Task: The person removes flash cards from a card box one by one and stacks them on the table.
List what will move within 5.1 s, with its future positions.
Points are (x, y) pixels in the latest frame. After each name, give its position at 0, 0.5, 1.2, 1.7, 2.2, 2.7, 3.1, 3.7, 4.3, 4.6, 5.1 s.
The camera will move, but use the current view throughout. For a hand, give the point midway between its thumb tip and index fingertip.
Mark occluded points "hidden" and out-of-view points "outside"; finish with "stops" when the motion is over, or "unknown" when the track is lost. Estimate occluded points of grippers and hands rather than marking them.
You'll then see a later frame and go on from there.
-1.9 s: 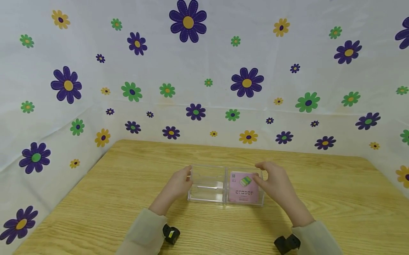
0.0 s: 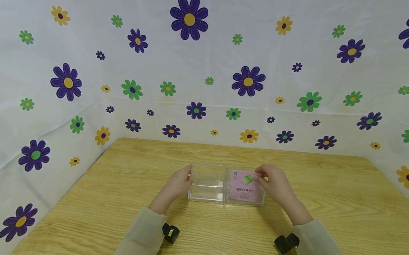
pink eraser flash card: (245, 186) (248, 183) (249, 180) (250, 176) (252, 175) (265, 173) (274, 173) (284, 178) (287, 191) (287, 197) (287, 201)
right hand: (246, 173) (247, 170) (251, 167) (253, 165) (255, 164) (268, 161) (277, 161) (287, 165) (287, 177) (287, 183) (286, 188)

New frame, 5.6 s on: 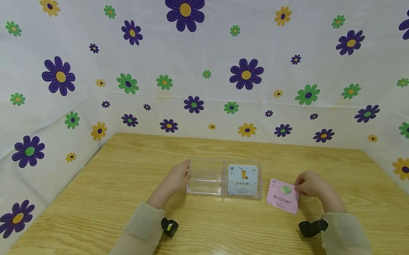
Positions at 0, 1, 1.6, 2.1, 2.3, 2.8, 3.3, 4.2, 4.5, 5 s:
right hand: (283, 186) (282, 186) (279, 174) (274, 169) (272, 168) (264, 165) (256, 164) (244, 167) stops

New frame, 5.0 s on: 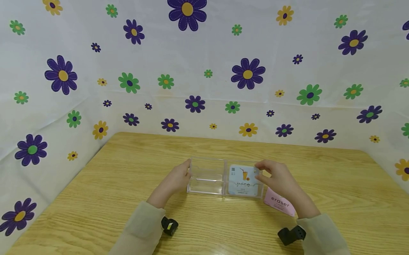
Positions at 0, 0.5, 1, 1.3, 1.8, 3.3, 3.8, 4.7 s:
blue juice flash card: (243, 181) (243, 182) (244, 182) (244, 182) (245, 180) (248, 172) (249, 171) (250, 168)
right hand: (245, 169) (245, 169) (246, 169) (246, 169) (246, 168) (252, 161) (253, 161) (255, 158)

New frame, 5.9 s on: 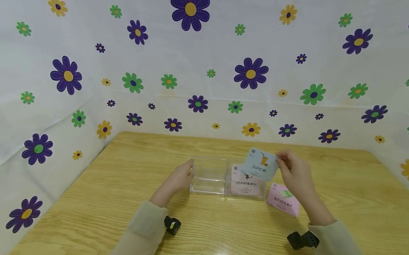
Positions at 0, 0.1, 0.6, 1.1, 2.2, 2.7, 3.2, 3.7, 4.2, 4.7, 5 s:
blue juice flash card: (260, 165) (263, 166) (277, 169) (282, 175) (286, 190) (287, 193) (284, 192) (285, 194) (283, 192) (286, 191) (286, 188)
right hand: (266, 157) (269, 158) (283, 161) (286, 164) (287, 178) (287, 180) (284, 178) (283, 177) (280, 176) (281, 174) (282, 173)

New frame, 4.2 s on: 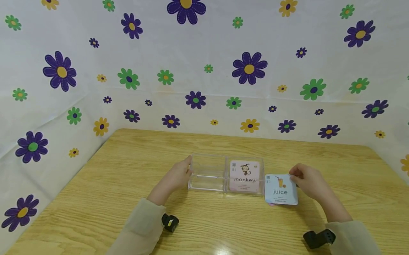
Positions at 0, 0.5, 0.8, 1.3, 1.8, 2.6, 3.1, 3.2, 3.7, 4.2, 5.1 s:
pink eraser flash card: (277, 202) (277, 202) (277, 202) (277, 202) (277, 202) (275, 183) (274, 199) (274, 199) (292, 206) hidden hidden
blue juice flash card: (281, 189) (284, 188) (285, 185) (285, 191) (283, 192) (287, 196) (291, 195) (292, 193) (288, 191) (289, 193) (289, 195)
right hand: (279, 173) (280, 171) (281, 170) (277, 174) (273, 180) (281, 188) (288, 185) (288, 183) (283, 180) (284, 186) (286, 189)

